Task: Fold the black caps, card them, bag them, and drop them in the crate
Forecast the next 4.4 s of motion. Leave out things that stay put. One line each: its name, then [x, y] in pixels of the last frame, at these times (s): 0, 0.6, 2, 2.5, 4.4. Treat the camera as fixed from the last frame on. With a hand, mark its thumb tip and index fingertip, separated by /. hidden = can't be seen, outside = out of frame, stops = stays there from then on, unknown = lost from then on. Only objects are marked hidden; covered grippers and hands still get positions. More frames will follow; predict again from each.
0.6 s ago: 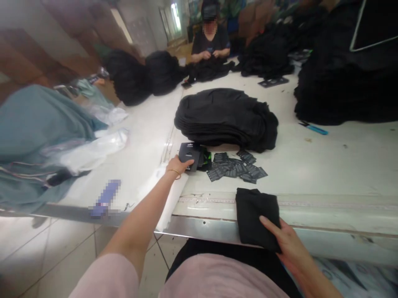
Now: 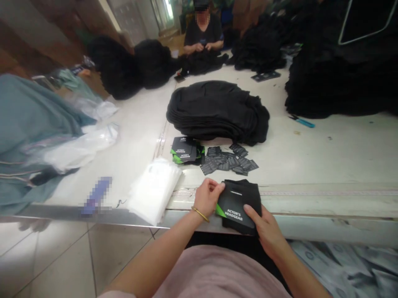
black cap: [244, 203] [255, 202] [253, 206] [253, 205] [224, 214]
black and green header card: [236, 203] [246, 203] [246, 206] [245, 204] [220, 230]
small dark tag: [207, 169] [210, 165] [208, 167] [206, 173] [225, 232]
frosted plastic bag: [154, 190] [154, 190] [154, 190] [154, 190] [194, 191]
left hand: [222, 186]/[218, 185] [209, 171]/[207, 164] [206, 167]/[207, 166] [206, 169]/[207, 168] [200, 215]/[206, 187]
right hand: [245, 204]/[243, 195] [254, 205]/[251, 199] [255, 208]/[251, 199] [253, 205]/[250, 198] [229, 221]/[223, 216]

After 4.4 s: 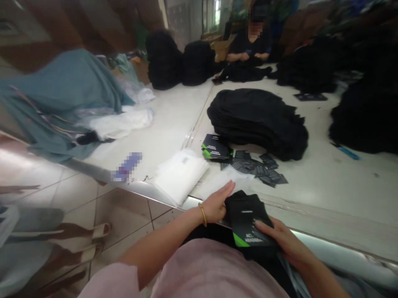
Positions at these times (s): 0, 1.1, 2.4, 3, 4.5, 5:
frosted plastic bag: [223, 185] [247, 199] [243, 209] outside hidden hidden
black cap: hidden [261, 111] [261, 111] [261, 111] [296, 201] [266, 211]
left hand: [225, 208]/[237, 185] [262, 233]/[271, 208] [264, 179]/[261, 182] [252, 192]/[254, 187] [239, 195]/[246, 196] [228, 182]/[221, 190]

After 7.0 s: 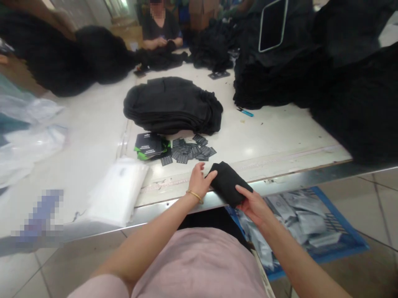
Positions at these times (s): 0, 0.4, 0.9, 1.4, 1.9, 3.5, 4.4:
black cap: [229, 183] [203, 186] [207, 188] [199, 186] [206, 181] hidden [205, 194]
black and green header card: [148, 145] [148, 145] [147, 144] [159, 153] [201, 182] hidden [202, 202]
small dark tag: [166, 161] [166, 161] [166, 161] [166, 160] [167, 160] hidden [206, 200]
frosted plastic bag: [117, 191] [117, 191] [117, 191] [117, 191] [117, 191] [121, 186] [178, 181]
left hand: [216, 173]/[207, 167] [206, 183]/[205, 178] [155, 145]/[139, 139] [154, 155]/[148, 153] [168, 165]/[169, 159] [128, 177]/[131, 177] [180, 198]/[188, 173]
right hand: [234, 186]/[233, 182] [227, 186]/[221, 187] [208, 186]/[207, 180] [202, 181]/[202, 175] [205, 182]/[207, 176] unknown

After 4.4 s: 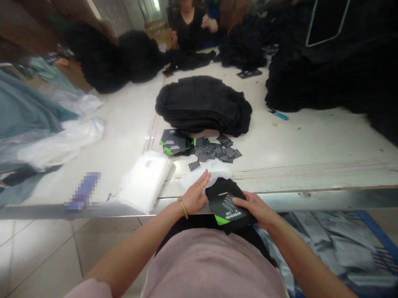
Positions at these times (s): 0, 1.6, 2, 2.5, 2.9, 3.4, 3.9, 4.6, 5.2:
frosted plastic bag: [202, 180] [218, 182] [212, 195] [208, 185] [305, 236] hidden hidden hidden hidden
black cap: hidden hidden [203, 98] [203, 98] [203, 98] [203, 98] [204, 94] [232, 180] [226, 184]
left hand: [203, 197]/[212, 173] [215, 199]/[221, 181] [224, 180]/[224, 174] [215, 158]/[214, 161] [241, 171]/[242, 163] [192, 126]/[193, 111] [173, 110]/[172, 109] [187, 194]/[188, 197] [202, 173]/[203, 172]
right hand: [231, 201]/[227, 197] [214, 192]/[210, 184] [228, 169]/[228, 176] [224, 201]/[225, 208] [313, 229]/[305, 222] [318, 228]/[310, 224] [235, 122]/[233, 117] [312, 192]/[303, 188] [228, 191]/[224, 178]

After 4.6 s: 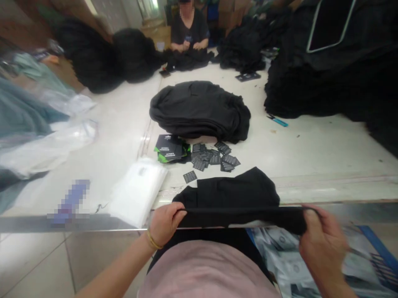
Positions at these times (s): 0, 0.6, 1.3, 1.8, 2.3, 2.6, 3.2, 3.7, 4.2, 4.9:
black cap: [230, 199] [223, 201] [244, 196] [246, 198] [238, 207] [234, 219] [226, 215] [217, 203] [230, 205] [213, 204]
black and green header card: [169, 147] [169, 147] [169, 147] [169, 147] [169, 147] [169, 147] [169, 147] [210, 200] [224, 200] [210, 202]
small dark tag: [190, 176] [190, 176] [190, 176] [190, 176] [190, 176] [190, 176] [190, 176] [190, 176] [192, 177] [213, 206]
left hand: [182, 211]/[183, 214] [198, 186]/[199, 184] [224, 197]/[223, 176] [238, 180]/[232, 182] [238, 198]/[227, 188] [236, 213]/[232, 198] [168, 144]/[159, 142] [205, 199]/[200, 197] [191, 179]/[194, 174] [153, 183]/[152, 179]
right hand: [316, 214]/[305, 208] [225, 207]/[222, 193] [252, 212]/[257, 206] [264, 201]/[257, 201] [250, 216]/[247, 209] [265, 214]/[248, 207] [231, 210]/[227, 203] [224, 199]/[218, 193] [228, 205]/[229, 197] [214, 205]/[214, 198]

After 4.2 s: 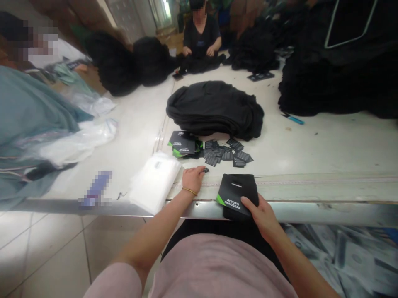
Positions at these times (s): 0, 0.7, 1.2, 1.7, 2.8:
black cap: [243, 195] [228, 193] [223, 200] [254, 186] hidden
black and green header card: [236, 192] [222, 194] [226, 211] hidden hidden
small dark tag: [205, 171] [225, 198] [229, 211] hidden hidden
frosted plastic bag: [155, 182] [154, 178] [166, 166] [212, 185] [216, 191]
left hand: [204, 172]/[206, 168] [169, 174]/[167, 171] [176, 175]/[176, 169] [209, 212]/[219, 210] [238, 226]/[252, 210]
right hand: [242, 196]/[242, 190] [227, 196]/[227, 190] [228, 207]/[224, 195] [252, 190]/[242, 188] [219, 206]/[212, 204]

